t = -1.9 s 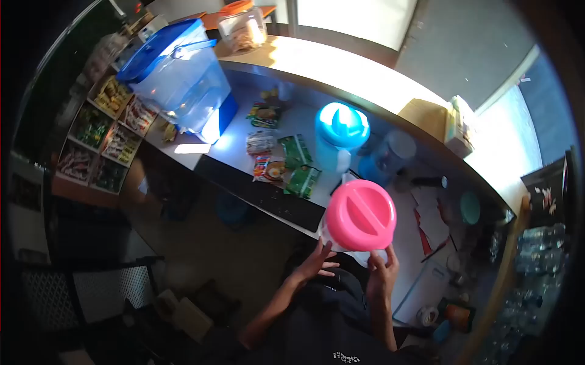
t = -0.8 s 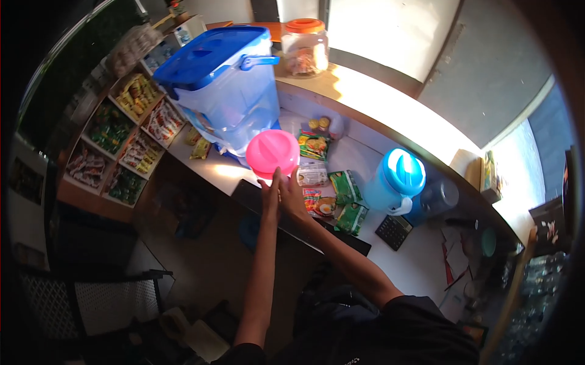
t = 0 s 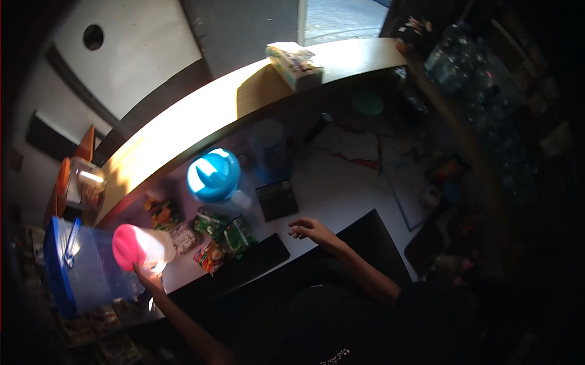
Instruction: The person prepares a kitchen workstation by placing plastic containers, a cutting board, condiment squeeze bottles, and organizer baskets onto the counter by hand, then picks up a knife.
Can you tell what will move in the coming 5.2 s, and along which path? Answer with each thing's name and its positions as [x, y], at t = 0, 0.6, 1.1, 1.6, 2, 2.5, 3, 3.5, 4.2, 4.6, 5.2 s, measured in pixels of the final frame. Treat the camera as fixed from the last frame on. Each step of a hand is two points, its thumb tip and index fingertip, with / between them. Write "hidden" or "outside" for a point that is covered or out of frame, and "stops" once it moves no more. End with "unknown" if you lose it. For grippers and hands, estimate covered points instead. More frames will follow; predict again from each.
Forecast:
round white tub with labeled lid: [431, 195] [431, 195] [432, 197] [410, 188] [326, 189] [314, 201] stops
square container with blue lid: [453, 191] [453, 191] [453, 191] [453, 191] [453, 191] [453, 191] [453, 191] [452, 191] [453, 192] [438, 182] [334, 219]
left hand: [132, 264]/[139, 257] [148, 257]/[145, 258] [316, 235]/[315, 225] [335, 224]/[336, 219] [319, 230]/[315, 226] [321, 215]/[307, 212] [350, 211]/[348, 210] [433, 200]/[429, 200] [450, 197]/[443, 192] [437, 188]/[426, 178] [333, 232]/[318, 226]
right hand: [294, 228]/[290, 226] [388, 215]/[379, 217] [422, 201]/[441, 199] [403, 197]/[420, 182] [331, 203]/[334, 174] [323, 214]/[322, 185] [392, 199]/[393, 193] [457, 202]/[461, 204] [459, 200]/[460, 201] [447, 195]/[446, 193] [355, 228]/[346, 216]

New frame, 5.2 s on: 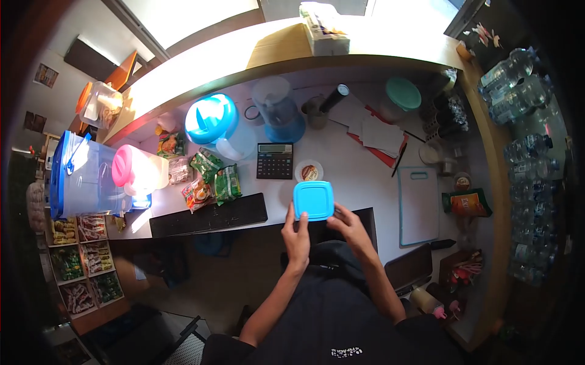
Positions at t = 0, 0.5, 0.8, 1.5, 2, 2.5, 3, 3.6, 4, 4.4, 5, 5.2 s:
square container with blue lid: [314, 201] [274, 193] [272, 189] stops
round tub with labeled lid and tan contents: [466, 221] [466, 221] [466, 221] [466, 221] [466, 221] [464, 222] [462, 228] [392, 197] [339, 177] [336, 173] stops
left hand: [305, 214]/[295, 201] [265, 204]/[260, 194] [264, 200]/[261, 190] [261, 213]/[266, 212] [376, 220]/[378, 222] [468, 228]/[463, 223] [470, 227]/[467, 220] [397, 201]/[387, 188] [316, 192]/[306, 191] [311, 189]/[295, 185] [330, 198]/[336, 201] [349, 195]/[353, 200]
right hand: [329, 219]/[329, 203] [278, 212]/[286, 192] [273, 209]/[285, 187] [295, 218]/[302, 208] [425, 238]/[426, 236] [471, 221]/[482, 225] [468, 226]/[481, 229] [394, 206]/[419, 189] [336, 188]/[354, 162] [332, 184]/[350, 159] [390, 196]/[405, 187] [434, 192]/[446, 184]

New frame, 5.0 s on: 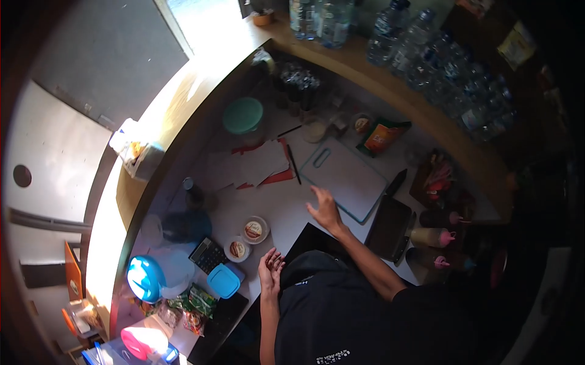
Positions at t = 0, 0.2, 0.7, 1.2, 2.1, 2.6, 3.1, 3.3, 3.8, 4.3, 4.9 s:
orange and green pouch: [382, 137] [382, 137] [381, 138] [385, 152] [227, 214] [213, 232] [207, 234] stops
round clear tub with labeled lid: [362, 123] [362, 123] [362, 123] [362, 123] [362, 123] [362, 123] [362, 123] [362, 123] [362, 123] [368, 141] [360, 160]
left hand: [265, 254]/[274, 249] [275, 241]/[283, 237] [302, 210]/[307, 208] [384, 156]/[374, 133] [213, 229]/[209, 227] [193, 252]/[188, 246] [186, 258]/[180, 250] [180, 254]/[177, 250] [226, 267]/[224, 261] [306, 183]/[307, 179] [353, 178]/[342, 168]
right hand: [308, 206]/[313, 186] [339, 166]/[341, 150] [404, 134]/[403, 122] [411, 148]/[406, 139] [230, 209]/[221, 209] [209, 223]/[197, 214] [214, 225]/[210, 213] [214, 231]/[210, 217] [323, 191]/[324, 187] [366, 151]/[380, 131] [370, 158]/[372, 149]

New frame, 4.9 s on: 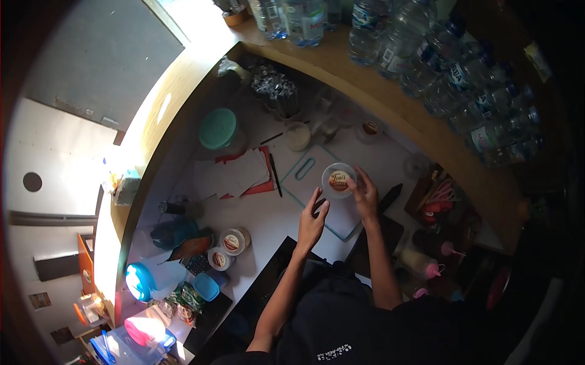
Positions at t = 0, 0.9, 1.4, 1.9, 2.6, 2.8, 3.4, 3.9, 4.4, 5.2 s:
round clear tub with labeled lid: [339, 180] [213, 268] [212, 265] [207, 264] stops
black knife: [389, 198] [389, 198] [389, 198] [389, 198] [389, 198] [391, 195] [387, 194] [392, 198] [428, 221] [431, 204]
left hand: [327, 202]/[319, 188] [213, 286]/[209, 277] [212, 284]/[205, 274] [205, 283]/[199, 274] [249, 268]/[253, 263] [305, 243]/[309, 237] [377, 199]/[376, 192] [393, 214]/[394, 197] [420, 242]/[428, 222] [424, 219]/[429, 204]
right hand: [348, 180]/[356, 166] [213, 267]/[214, 255] [213, 264]/[214, 254] [217, 272]/[218, 256] [314, 237]/[313, 231] [379, 199]/[391, 193] [391, 188]/[401, 192] [404, 192]/[411, 192] [441, 217]/[447, 218] [439, 205]/[451, 204]

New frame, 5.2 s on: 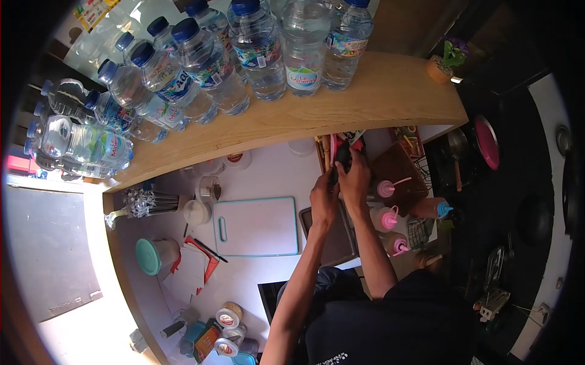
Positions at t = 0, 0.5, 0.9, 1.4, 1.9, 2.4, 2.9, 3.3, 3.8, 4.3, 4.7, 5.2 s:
round clear tub with plain lid: [301, 146] [301, 146] [298, 146] [283, 158] [255, 239] [216, 335] [224, 328] stops
small clear tub with labeled lid: [238, 159] [238, 159] [238, 159] [238, 159] [238, 159] [238, 159] [238, 159] [238, 159] [238, 159] [238, 159] [237, 157] [252, 202]
left hand: [337, 186]/[330, 170] [324, 194]/[316, 179] [293, 192]/[291, 184] [281, 190]/[271, 179] [267, 262]/[248, 253] [239, 337]/[229, 335] [240, 340]/[239, 330] [238, 342]/[236, 331] [246, 332]/[250, 321] [234, 276]/[242, 265] [224, 173]/[223, 171] [259, 224]/[243, 218]
right hand: [340, 162]/[351, 149] [324, 177]/[329, 163] [294, 157]/[300, 134] [278, 173]/[284, 148] [256, 254]/[246, 225] [229, 338]/[200, 330] [240, 333]/[216, 313] [237, 329]/[219, 313] [238, 313]/[226, 298] [238, 183]/[248, 160] [232, 173]/[234, 145] [250, 219]/[253, 188]

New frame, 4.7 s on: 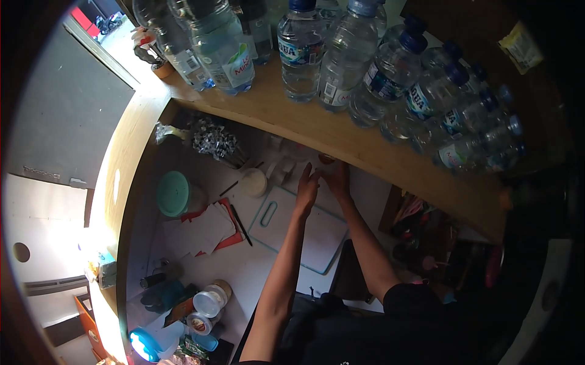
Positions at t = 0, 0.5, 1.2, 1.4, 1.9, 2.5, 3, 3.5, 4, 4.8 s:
small clear tub with labeled lid: [327, 161] [322, 210] [235, 314] [232, 324] stops
small clear tub with plain lid: [282, 170] [282, 170] [282, 170] [282, 170] [282, 170] [282, 170] [284, 170] [289, 175] [264, 245] [233, 326]
left hand: [319, 170]/[309, 164] [321, 235]/[305, 219] [237, 333]/[232, 323] [232, 341]/[228, 331] [229, 340]/[229, 330] [239, 334]/[244, 327] [253, 279]/[260, 269] [255, 270]/[262, 263] [254, 279]/[246, 263] [230, 347]/[229, 335]
right hand: [317, 172]/[335, 149] [313, 225]/[335, 200] [243, 329]/[226, 308] [240, 339]/[225, 317] [234, 342]/[230, 316] [258, 294]/[260, 286] [269, 171]/[291, 163] [292, 174]/[305, 169] [273, 245]/[270, 236] [236, 329]/[230, 317]

